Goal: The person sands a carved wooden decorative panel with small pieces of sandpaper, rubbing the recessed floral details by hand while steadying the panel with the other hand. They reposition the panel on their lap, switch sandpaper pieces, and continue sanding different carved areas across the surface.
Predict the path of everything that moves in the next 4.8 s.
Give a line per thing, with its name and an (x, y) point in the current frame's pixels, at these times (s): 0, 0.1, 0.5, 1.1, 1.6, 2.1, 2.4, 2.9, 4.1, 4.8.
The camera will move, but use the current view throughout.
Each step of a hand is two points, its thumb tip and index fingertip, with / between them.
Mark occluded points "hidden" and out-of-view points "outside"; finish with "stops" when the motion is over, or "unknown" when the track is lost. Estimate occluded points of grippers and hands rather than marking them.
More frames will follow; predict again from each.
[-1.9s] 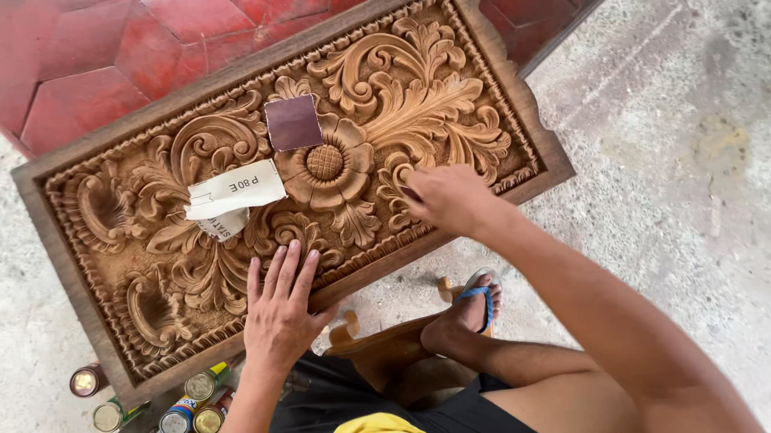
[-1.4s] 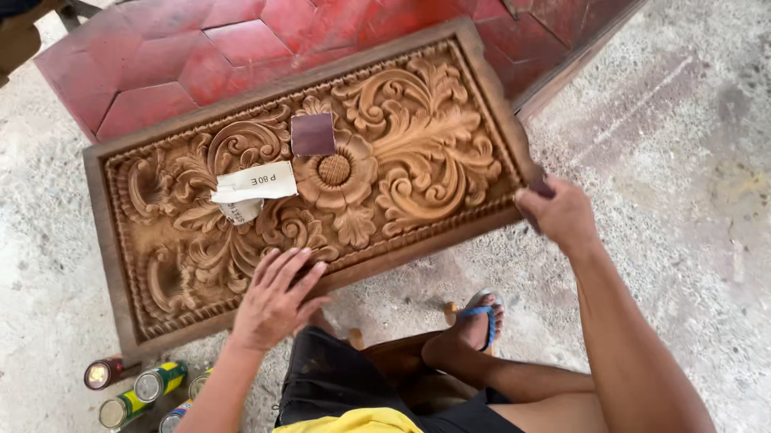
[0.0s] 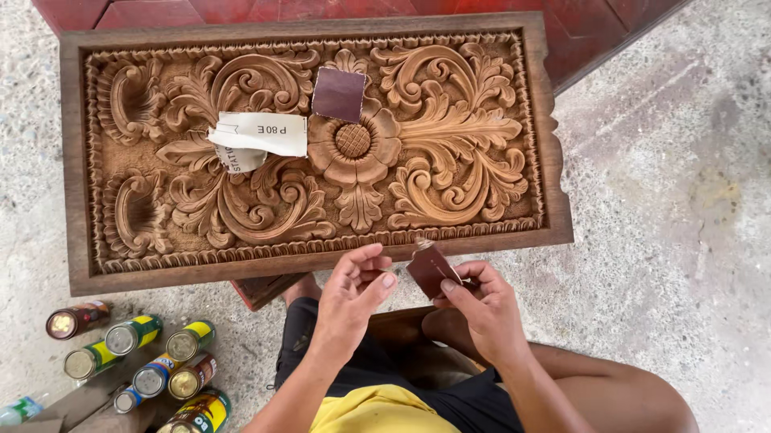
small folded maroon sandpaper piece: (431, 269) (429, 270) (415, 288) (426, 294) (430, 263) (442, 278) (432, 299) (402, 292) (383, 290) (436, 300)
left hand: (396, 285)/(390, 254) (402, 288)/(398, 265) (400, 286)/(405, 272) (413, 288)/(418, 258) (437, 284)/(423, 259) (425, 287)/(426, 275) (412, 302)/(413, 296) (410, 307)/(400, 277) (394, 303)/(386, 290) (434, 332)/(430, 289)
right hand: (447, 285)/(450, 274) (445, 288)/(448, 280) (438, 295)/(431, 277) (444, 292)/(444, 270) (442, 288)/(435, 270) (439, 302)/(465, 259) (414, 313)/(420, 298) (411, 321)/(416, 287) (409, 297)/(408, 297) (430, 298)/(429, 272)

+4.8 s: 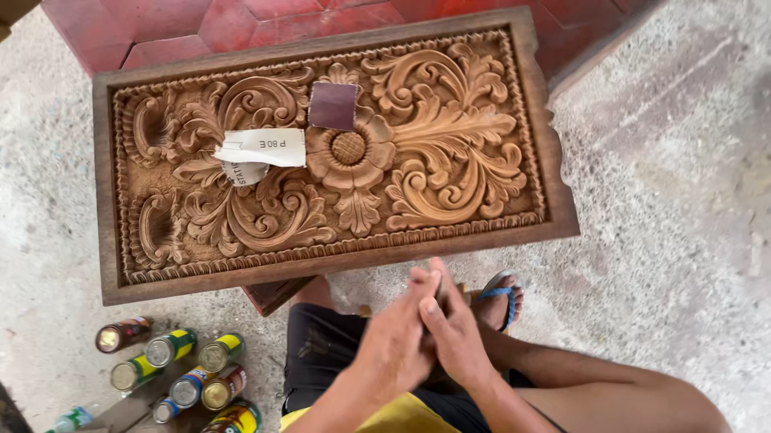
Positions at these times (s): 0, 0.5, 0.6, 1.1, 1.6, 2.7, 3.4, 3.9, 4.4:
carved wooden panel: (318, 154) (329, 163) (334, 170) (319, 180) stops
small folded maroon sandpaper piece: (436, 297) (518, 270) (533, 242) (394, 307) (459, 254) (453, 194) (445, 191) (441, 187) (451, 186)
left hand: (434, 328)/(427, 285) (147, 238)/(128, 255) (164, 259)/(137, 275) (335, 336)/(335, 308) (373, 296)/(358, 256) (362, 305)/(355, 251) stops
right hand: (431, 295)/(429, 270) (511, 250)/(516, 242) (520, 229)/(523, 222) (385, 312)/(388, 291) (443, 264)/(445, 269) (438, 195)/(455, 202) (435, 193)/(453, 194) (430, 195)/(447, 193) (437, 196)/(452, 200)

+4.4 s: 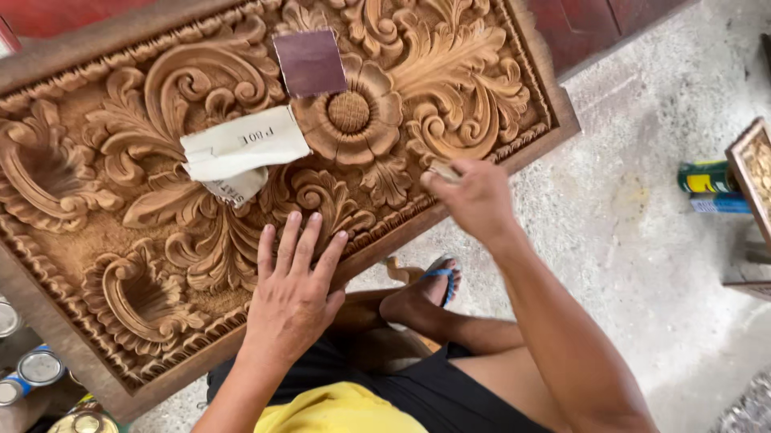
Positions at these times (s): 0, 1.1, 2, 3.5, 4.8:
small folded maroon sandpaper piece: (443, 172) (449, 183) (459, 170) (366, 179) (356, 185)
left hand: (338, 291)/(341, 234) (340, 289)/(338, 232) (339, 292)/(340, 234) (273, 246)/(224, 188) (258, 245)/(208, 187)
right hand: (428, 180)/(440, 186) (434, 179)/(448, 187) (432, 179)/(446, 185) (347, 195)/(357, 188) (336, 194)/(351, 190)

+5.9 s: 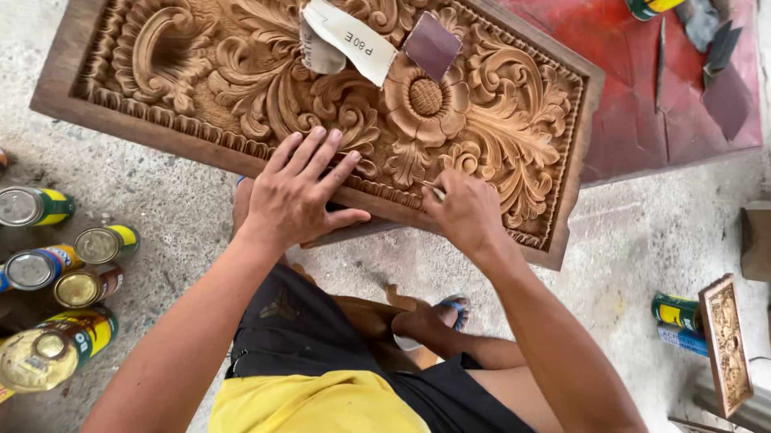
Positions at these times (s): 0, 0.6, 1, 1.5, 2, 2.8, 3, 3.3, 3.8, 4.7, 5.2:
small folded maroon sandpaper piece: (435, 190) (433, 190) (429, 193) (445, 186) (478, 207) (556, 255) (529, 226) (527, 229) (525, 228) (526, 234) (547, 234)
left hand: (371, 211)/(354, 149) (371, 213)/(355, 151) (372, 210)/(355, 149) (372, 215)/(357, 153) (281, 130)/(255, 77) (367, 288)/(358, 247) (434, 281)/(456, 244) (444, 275)/(462, 233) (448, 270)/(464, 230) stops
right hand: (427, 191)/(443, 198) (432, 194)/(444, 201) (425, 197)/(440, 202) (427, 191)/(444, 198) (462, 200)/(470, 208) (543, 238)/(537, 244) (521, 223)/(520, 233) (520, 219)/(520, 230) (517, 220)/(518, 230) (517, 223)/(520, 232) (525, 225)/(526, 232)

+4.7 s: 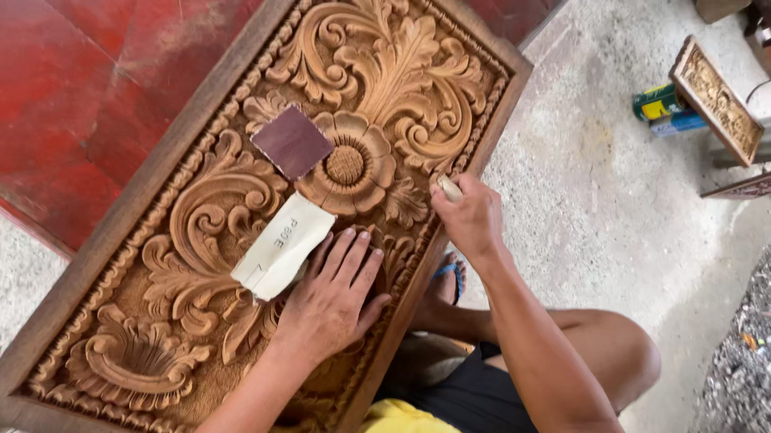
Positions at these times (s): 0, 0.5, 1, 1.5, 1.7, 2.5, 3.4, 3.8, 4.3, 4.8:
small folded maroon sandpaper piece: (449, 188) (467, 176) (451, 184) (452, 181) (468, 182) (463, 169) (457, 164) (446, 177) (462, 163) (452, 179)
right hand: (434, 184)/(444, 188) (442, 183)/(449, 185) (439, 181)/(447, 183) (435, 181)/(449, 181) (447, 186)/(459, 191) (444, 183)/(453, 181) (441, 182)/(446, 175) (442, 182)/(456, 179) stops

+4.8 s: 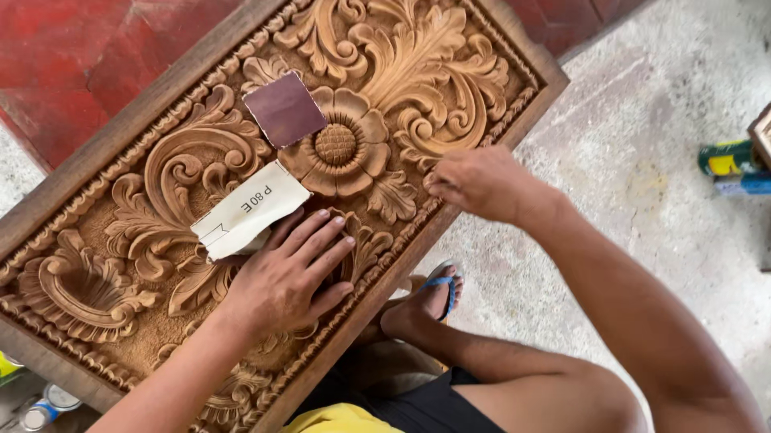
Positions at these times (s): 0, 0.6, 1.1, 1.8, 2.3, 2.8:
carved wooden panel: (292, 180) (292, 180) (245, 166) (213, 150) stops
small folded maroon sandpaper piece: (441, 183) (456, 176) (483, 189) (286, 248) (326, 236) (335, 243)
left hand: (348, 285)/(345, 234) (348, 300)/(358, 252) (190, 374)/(253, 320) (292, 250)/(288, 233) (306, 251)/(321, 223) (308, 258)/(315, 224)
right hand: (430, 191)/(447, 186) (446, 181)/(461, 185) (470, 196)/(471, 162) (375, 133)/(397, 85) (347, 108)/(377, 63) (345, 107)/(373, 66)

